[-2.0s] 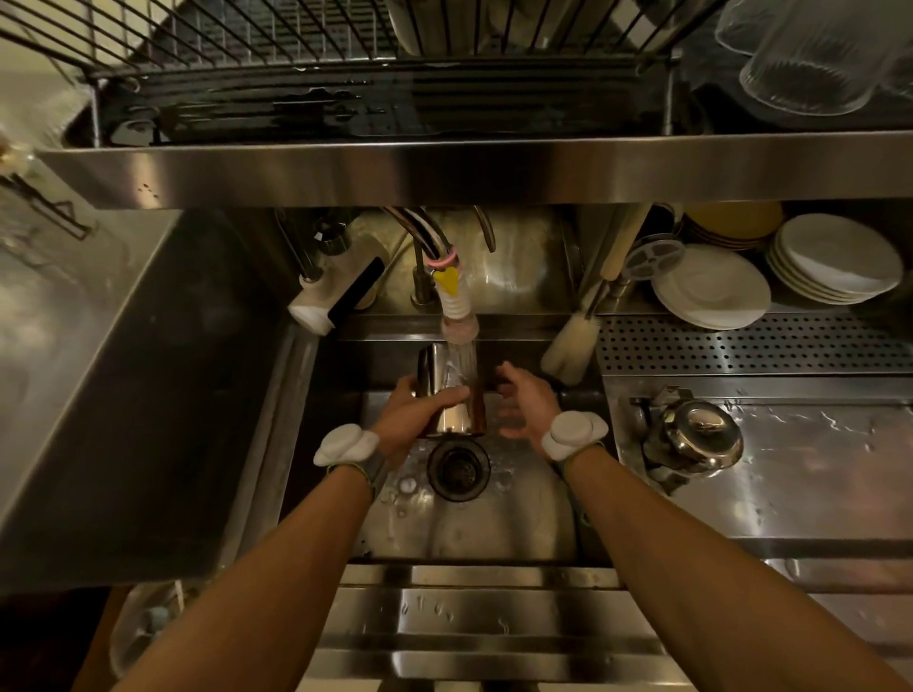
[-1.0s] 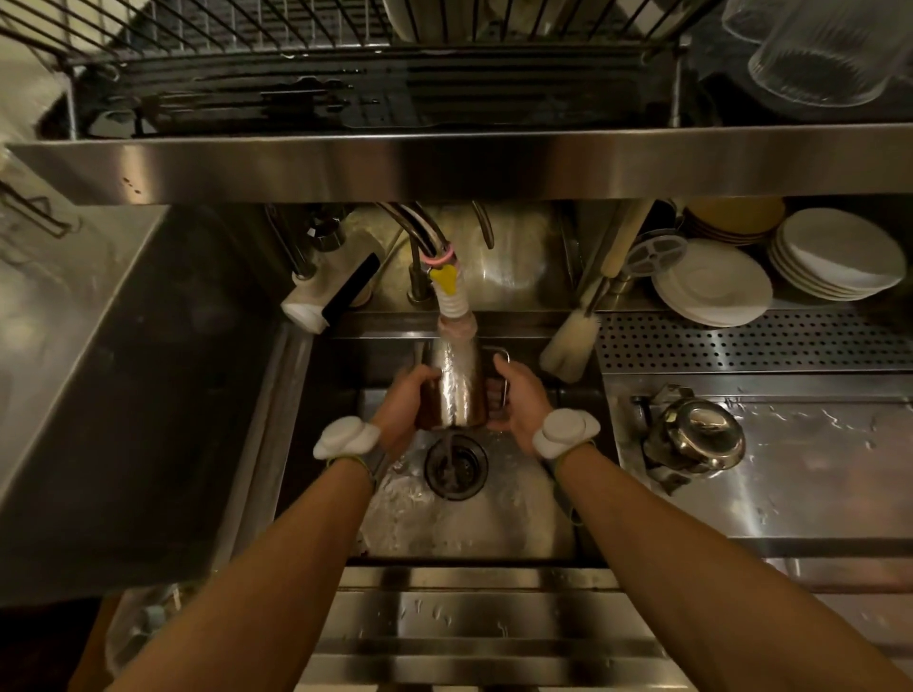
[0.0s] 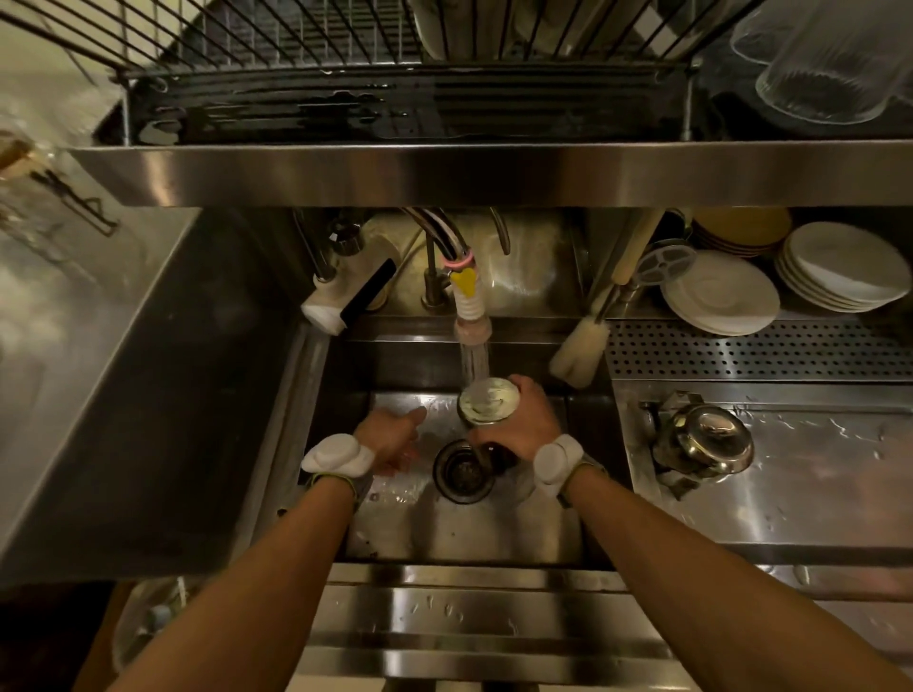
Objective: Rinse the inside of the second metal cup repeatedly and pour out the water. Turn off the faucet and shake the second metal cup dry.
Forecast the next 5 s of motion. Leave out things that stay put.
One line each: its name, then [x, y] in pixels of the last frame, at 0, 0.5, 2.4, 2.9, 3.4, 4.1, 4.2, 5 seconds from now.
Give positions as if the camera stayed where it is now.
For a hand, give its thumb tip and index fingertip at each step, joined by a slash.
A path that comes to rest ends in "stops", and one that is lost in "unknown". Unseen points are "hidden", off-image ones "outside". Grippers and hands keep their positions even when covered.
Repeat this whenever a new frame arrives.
steel cup with handle: [488, 408] [463, 395] [472, 382] [470, 386] [467, 382] [473, 418] [472, 446] [466, 404]
left hand: [428, 407]/[417, 442] [418, 414]/[406, 444] [409, 374]/[403, 377] unknown
right hand: [467, 437]/[506, 378] [446, 431]/[480, 366] [452, 410]/[495, 350] [454, 408]/[491, 350] [449, 405]/[485, 351] [451, 457]/[477, 386] [451, 490]/[469, 425] [470, 402]/[467, 378]

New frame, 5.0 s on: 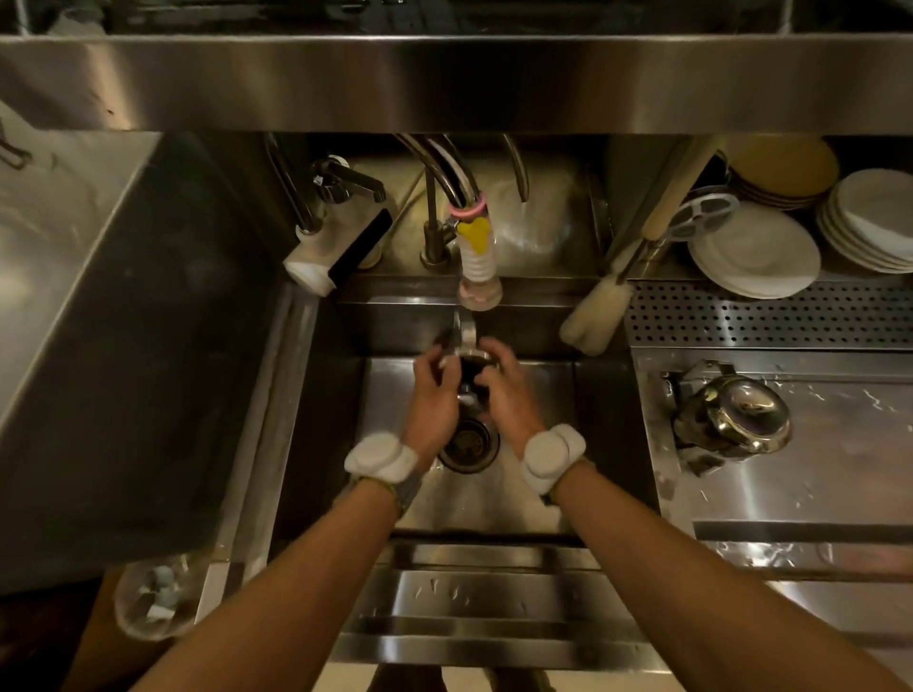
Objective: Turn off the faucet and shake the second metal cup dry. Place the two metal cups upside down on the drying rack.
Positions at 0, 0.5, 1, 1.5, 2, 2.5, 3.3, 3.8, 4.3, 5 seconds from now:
steel cup with handle: [469, 374] [471, 430] [471, 417] [481, 423] [546, 423] outside outside [910, 470] [896, 456] [516, 425]
steel cup with handle: [733, 415] [733, 415] [733, 415] [733, 415] [733, 415] [733, 415] [740, 434] [776, 431] [767, 422] [420, 414]
left hand: [451, 355]/[448, 351] [466, 378]/[483, 407] [462, 358]/[483, 391] [467, 373]/[487, 406] [510, 373]/[522, 410] [906, 383]/[793, 410] [824, 473]/[805, 408] [855, 498]/[812, 388] [831, 481]/[813, 386] [438, 463]/[423, 393]
right hand: [474, 371]/[471, 345] [470, 396]/[462, 403] [474, 388]/[466, 384] [470, 432]/[486, 388] [512, 480]/[563, 366] [900, 455]/outside [911, 515]/[906, 396] [903, 525]/[893, 413] [900, 510]/[893, 399] [514, 478]/[529, 368]

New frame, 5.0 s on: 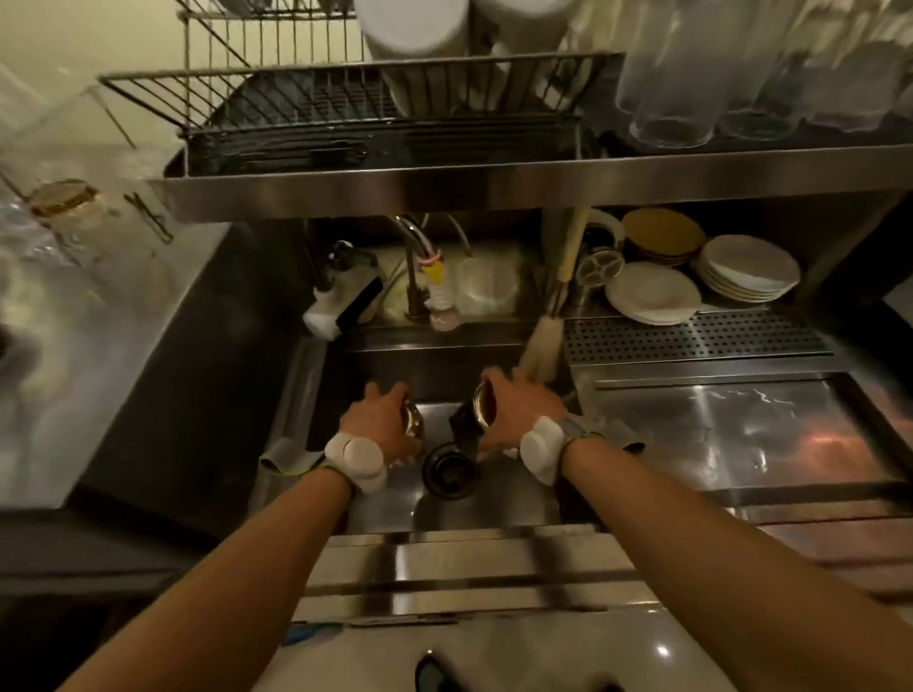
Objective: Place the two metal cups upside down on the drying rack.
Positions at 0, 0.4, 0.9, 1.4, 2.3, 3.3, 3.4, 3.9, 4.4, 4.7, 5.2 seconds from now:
steel cup with handle: [478, 414] [473, 398] [489, 448] [471, 431] [480, 381] [470, 422] [464, 419] [466, 390] [402, 225] outside outside
steel cup with handle: [407, 422] [402, 410] [398, 455] [388, 444] [382, 397] [388, 442] [388, 437] [363, 376] [209, 218] outside outside
left hand: [421, 447]/[408, 398] [410, 433]/[400, 390] [404, 478]/[403, 434] [407, 454]/[394, 414] [388, 389]/[362, 369] [396, 460]/[394, 411] [396, 455]/[390, 402] [374, 428]/[380, 334] [179, 232]/[233, 97] outside outside
right hand: [478, 451]/[485, 374] [470, 434]/[491, 375] [481, 475]/[484, 425] [469, 456]/[482, 398] [478, 389]/[508, 370] [470, 454]/[475, 394] [464, 446]/[473, 384] [455, 434]/[446, 333] [355, 242]/[324, 95] outside outside

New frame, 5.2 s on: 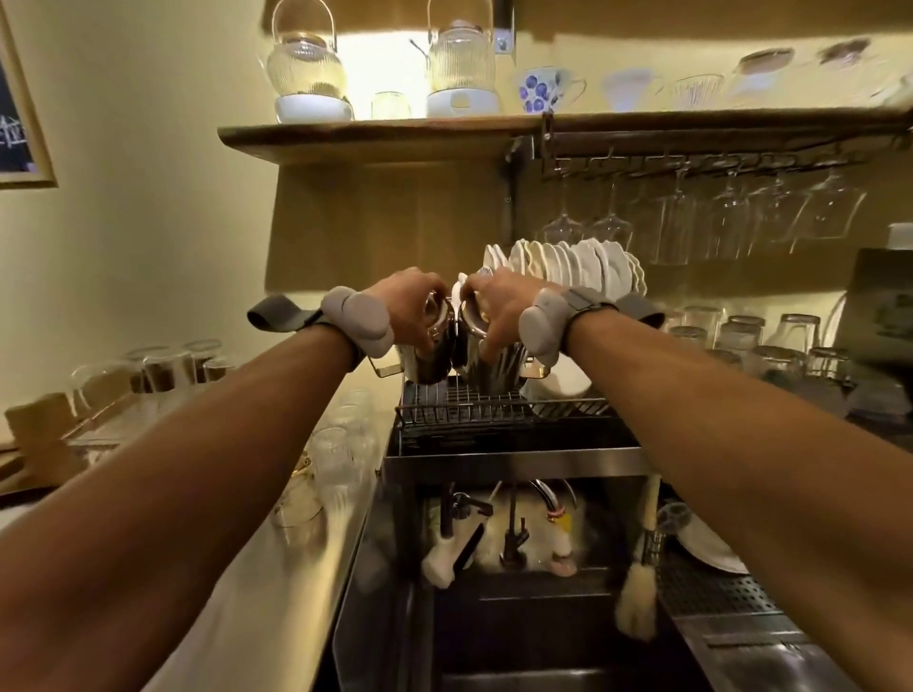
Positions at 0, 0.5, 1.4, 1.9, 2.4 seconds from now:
steel cup with handle: [488, 345] [480, 353] [432, 374] stops
steel cup with handle: [427, 342] [425, 359] [409, 388] stops
left hand: [432, 351]/[445, 297] [428, 384]/[434, 338] [439, 398]/[437, 342] [425, 396]/[424, 361] [429, 390]/[427, 370]
right hand: [489, 365]/[469, 318] [472, 387]/[464, 318] [429, 384]/[431, 353] [423, 392]/[424, 363] [419, 391]/[417, 355]

